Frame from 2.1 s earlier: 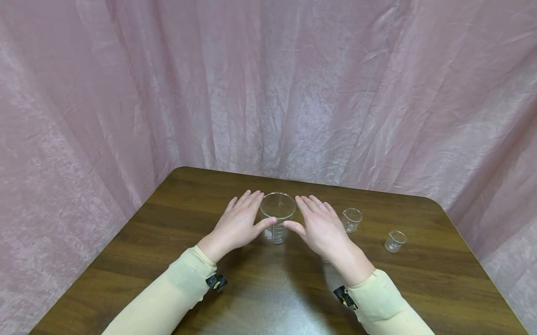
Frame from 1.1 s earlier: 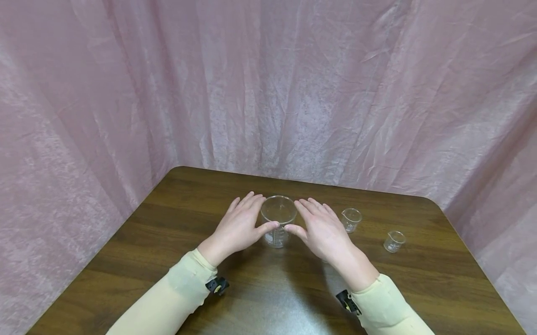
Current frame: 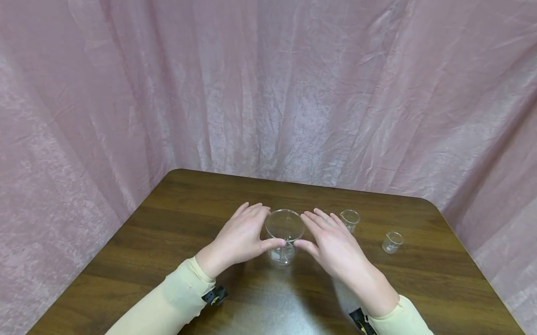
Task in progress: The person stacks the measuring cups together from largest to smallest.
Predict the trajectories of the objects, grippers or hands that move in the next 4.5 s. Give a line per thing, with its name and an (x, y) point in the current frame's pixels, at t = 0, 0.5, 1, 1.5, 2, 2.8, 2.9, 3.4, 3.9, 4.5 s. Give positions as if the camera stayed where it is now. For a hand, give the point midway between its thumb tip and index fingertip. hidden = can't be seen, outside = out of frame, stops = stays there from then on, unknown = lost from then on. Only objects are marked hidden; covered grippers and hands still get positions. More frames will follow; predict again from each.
large glass beaker: (284, 236) (288, 242) (290, 248) stops
left hand: (276, 227) (281, 232) (286, 234) stops
right hand: (295, 228) (300, 231) (302, 236) (301, 238) (308, 234) (319, 228) (320, 229) (321, 232) (322, 235) (324, 238)

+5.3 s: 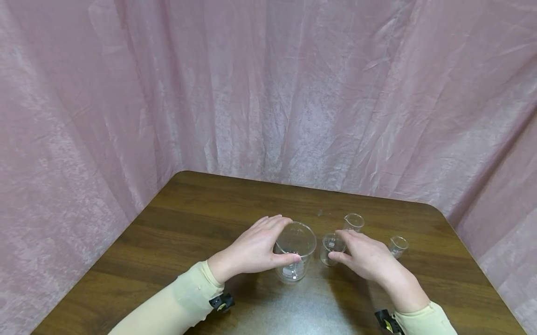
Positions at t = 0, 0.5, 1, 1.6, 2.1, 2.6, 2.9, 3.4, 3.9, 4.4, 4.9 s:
medium glass beaker: (332, 249) (332, 249) (332, 250) (331, 251) (331, 249) (331, 248) (331, 247) (332, 246) (333, 242) (336, 238) (334, 233)
right hand: (329, 242) (329, 244) (328, 245) (327, 246) (327, 246) (326, 245) (326, 245) (327, 242) (330, 237) (331, 234) (331, 228)

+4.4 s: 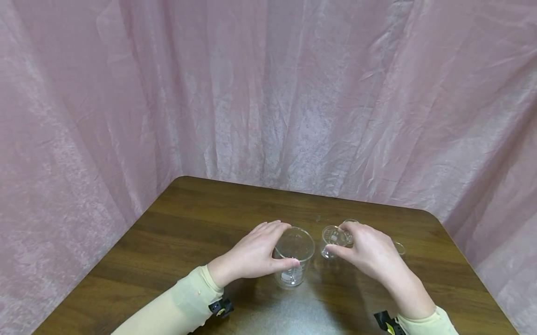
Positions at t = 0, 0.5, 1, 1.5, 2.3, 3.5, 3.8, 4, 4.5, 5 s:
medium glass beaker: (334, 242) (332, 237) (332, 230) (328, 223) (322, 218) (307, 230) (305, 234) (304, 237) (302, 241) (301, 244)
right hand: (330, 238) (329, 233) (329, 225) (326, 219) (320, 216) (306, 225) (303, 228) (302, 231) (300, 235) (298, 238)

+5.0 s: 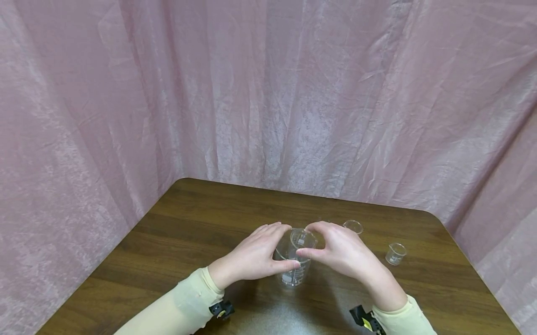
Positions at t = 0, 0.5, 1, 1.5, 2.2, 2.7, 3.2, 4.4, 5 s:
medium glass beaker: (301, 246) (300, 247) (298, 248) (296, 251) (293, 254) (291, 256) (290, 258) stops
right hand: (299, 240) (298, 243) (295, 245) (293, 245) (292, 249) (290, 252) (292, 254) (295, 258) (294, 258)

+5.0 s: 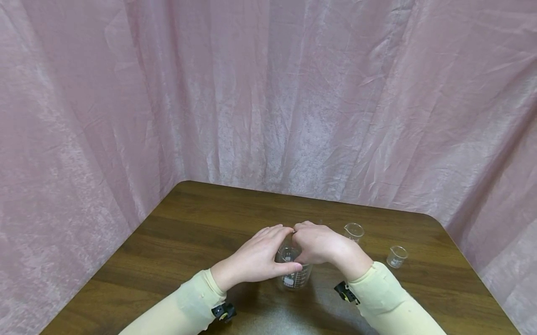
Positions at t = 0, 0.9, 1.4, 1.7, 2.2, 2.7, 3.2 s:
right hand: (296, 260) (292, 253) (295, 248) (299, 242) (304, 239) (310, 235) (322, 231)

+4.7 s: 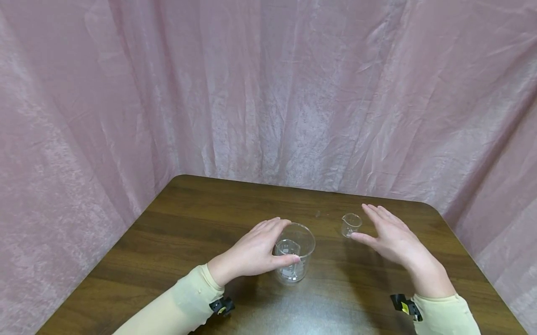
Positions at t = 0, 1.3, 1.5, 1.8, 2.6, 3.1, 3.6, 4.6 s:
right hand: (353, 220) (378, 229) (381, 228) (386, 228) (392, 238) (392, 244) (390, 241) (385, 237)

